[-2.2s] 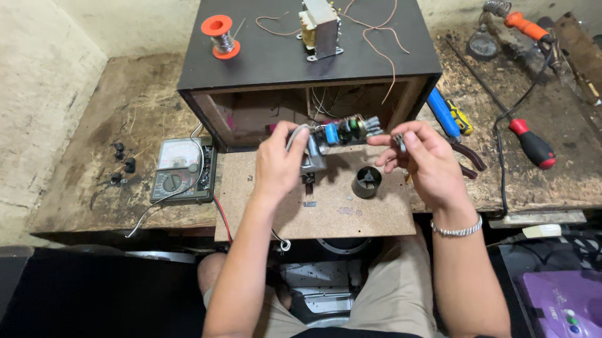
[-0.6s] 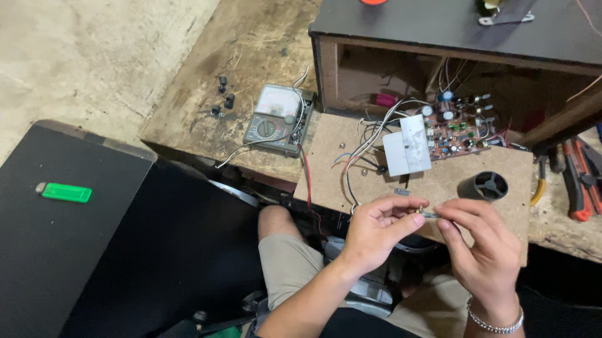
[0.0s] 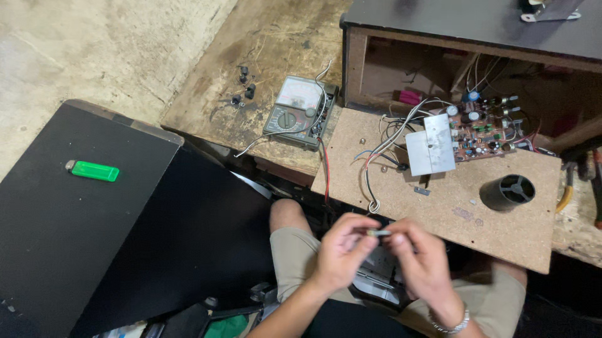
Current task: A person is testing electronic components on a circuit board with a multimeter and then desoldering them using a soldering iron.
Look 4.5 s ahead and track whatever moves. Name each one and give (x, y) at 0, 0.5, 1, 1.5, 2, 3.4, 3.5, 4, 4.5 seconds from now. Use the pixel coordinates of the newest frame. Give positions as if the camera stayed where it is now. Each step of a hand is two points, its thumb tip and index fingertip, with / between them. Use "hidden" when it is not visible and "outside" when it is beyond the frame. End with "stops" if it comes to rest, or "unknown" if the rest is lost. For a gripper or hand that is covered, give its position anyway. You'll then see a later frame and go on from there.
small metal potentiometer: (377, 233) (354, 245) (330, 234) (389, 243) (386, 229) (406, 217) (403, 214) (396, 215) (402, 222)
red and black multimeter probes: hidden (351, 233) (393, 301) (433, 240) (434, 251) (425, 284) (424, 282) (454, 275) (451, 266)
left hand: (374, 239)/(377, 225) (348, 245)/(354, 237) (321, 234)/(332, 226) (385, 246)/(388, 237) (386, 240)/(380, 221) (412, 231)/(399, 213) (412, 228)/(395, 211) (403, 223)/(389, 215) (404, 229)/(394, 222)
right hand: (394, 238)/(385, 237) (341, 253)/(336, 238) (423, 272)/(411, 278) (435, 237)/(433, 217) (434, 256)/(416, 226) (389, 277)/(410, 283) (391, 276)/(409, 283) (428, 269)/(438, 278) (422, 248)/(435, 263)

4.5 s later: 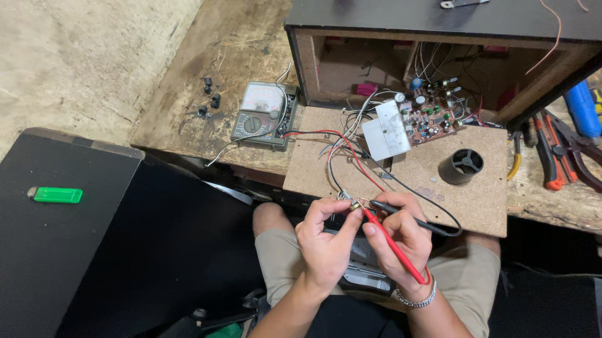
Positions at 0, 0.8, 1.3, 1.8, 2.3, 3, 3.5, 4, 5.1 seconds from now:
small metal potentiometer: (354, 204) (354, 205) (351, 203) (354, 204) (353, 203) (363, 198) (393, 223) (396, 225) (438, 223)
red and black multimeter probes: (398, 237) (394, 237) (392, 239) (391, 238) (398, 239) (385, 247) hidden hidden hidden
left hand: (357, 210)/(347, 205) (356, 211)/(347, 207) (355, 208)/(343, 205) (354, 210)/(346, 207) (354, 209)/(344, 203) (362, 205)/(360, 191) (400, 231)/(395, 217) (404, 232)/(396, 223) (449, 230)/(436, 221)
right hand: (370, 224)/(385, 237) (367, 220)/(383, 238) (366, 228)/(379, 240) (363, 222)/(380, 238) (371, 227)/(385, 243) (373, 272)/(367, 254) (394, 245)/(400, 229) (403, 235)/(401, 235) (445, 228)/(438, 222)

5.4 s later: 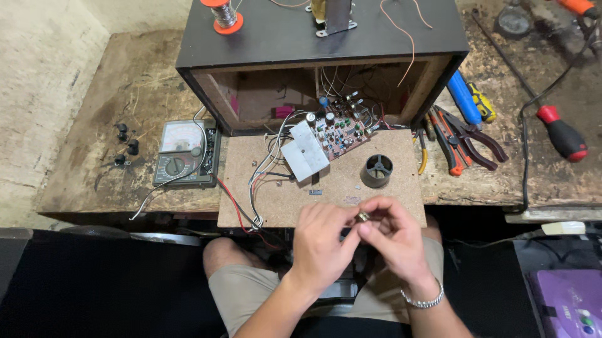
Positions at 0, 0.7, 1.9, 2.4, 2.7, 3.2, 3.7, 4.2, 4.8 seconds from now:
small metal potentiometer: (363, 217) (365, 115) (363, 121) (362, 122) (361, 121) (365, 122) stops
left hand: (364, 222)/(359, 215) (311, 143)/(291, 126) (314, 143)/(294, 125) (315, 143)/(295, 125) (315, 142)/(294, 125) (315, 144)/(295, 125) stops
right hand: (362, 229)/(366, 210) (369, 122)/(367, 110) (367, 122)/(367, 117) (366, 120)/(367, 116) (364, 123)/(366, 118) (362, 125)/(368, 117) (364, 129)/(365, 124) stops

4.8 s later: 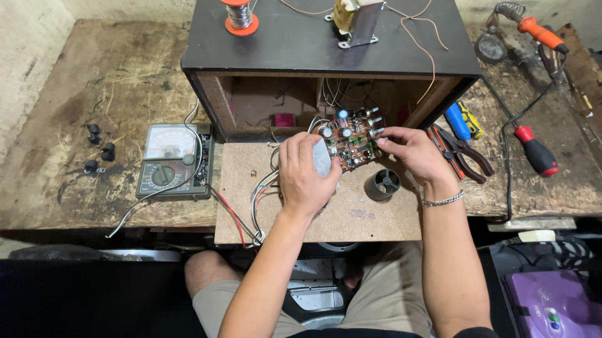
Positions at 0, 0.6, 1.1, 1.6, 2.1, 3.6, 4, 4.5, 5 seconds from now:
circuit board with metal heat sink: (346, 144) (344, 144) (366, 141) (365, 163) (361, 161) (345, 144) (347, 147) (348, 140) (349, 141)
small metal potentiometer: (377, 138) (380, 132) (406, 133) (407, 159) (402, 153) (380, 136) (378, 132) (378, 113) (379, 115)
left hand: (332, 159)/(319, 139) (325, 168)/(302, 147) (333, 178)/(326, 177) (344, 196)/(336, 201) (343, 191)/(331, 195) (323, 174)/(307, 177) (372, 126)/(358, 118) (367, 121)/(363, 112) (368, 119)/(366, 94)
right hand: (376, 144)/(374, 137) (380, 142)/(377, 133) (390, 145)/(396, 131) (402, 160)/(400, 151) (401, 153)/(400, 150) (381, 139)/(382, 130) (380, 135)/(382, 128) (382, 113)/(387, 107) (383, 114)/(388, 109)

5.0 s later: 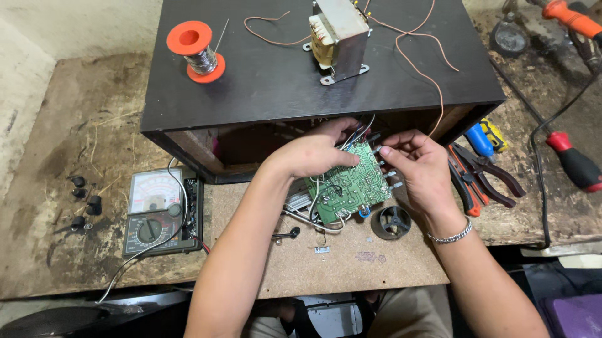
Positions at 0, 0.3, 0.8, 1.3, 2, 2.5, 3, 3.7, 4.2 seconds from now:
small metal potentiometer: (377, 150) (380, 156) (386, 165) (387, 169) (384, 173) (379, 175) (384, 176) (382, 171) (382, 170)
orange spool of solder wire: (198, 53) (198, 53) (198, 53) (198, 53) (198, 53) (198, 53) (194, 50) (338, 187) (337, 195)
left hand: (363, 163)/(361, 127) (362, 165)/(361, 129) (358, 163)/(349, 138) (245, 279)/(244, 263) (332, 253)/(329, 233) outside (217, 62)/(187, 50) (358, 207)/(356, 170) (359, 215)/(345, 170)
right hand: (382, 149)/(388, 142) (386, 156)/(391, 146) (390, 168)/(392, 159) (389, 170)/(387, 165) (388, 174)/(389, 167) (379, 174)/(381, 169) (384, 174)/(386, 171) (385, 170)/(384, 163) (386, 171)/(385, 163)

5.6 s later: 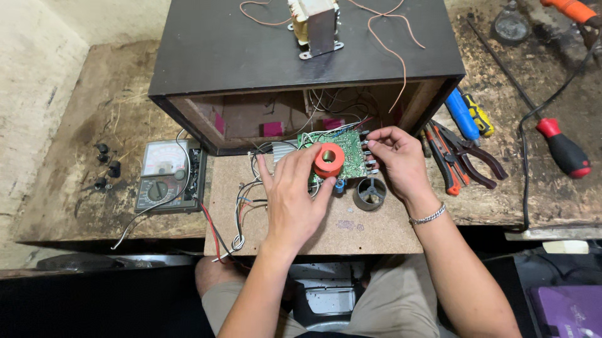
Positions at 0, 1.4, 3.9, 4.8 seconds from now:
circuit board with metal heat sink: (340, 153) (320, 154) stops
soldering iron with orange handle: (573, 10) (573, 10) (482, 214) (434, 188)
left hand: (333, 181)/(320, 145) (350, 161)/(344, 154) (350, 164)/(350, 159) (348, 167)/(348, 163)
right hand: (369, 143)/(369, 137) (364, 139)/(365, 132) (493, 228)/(486, 200) (436, 188)/(437, 174)

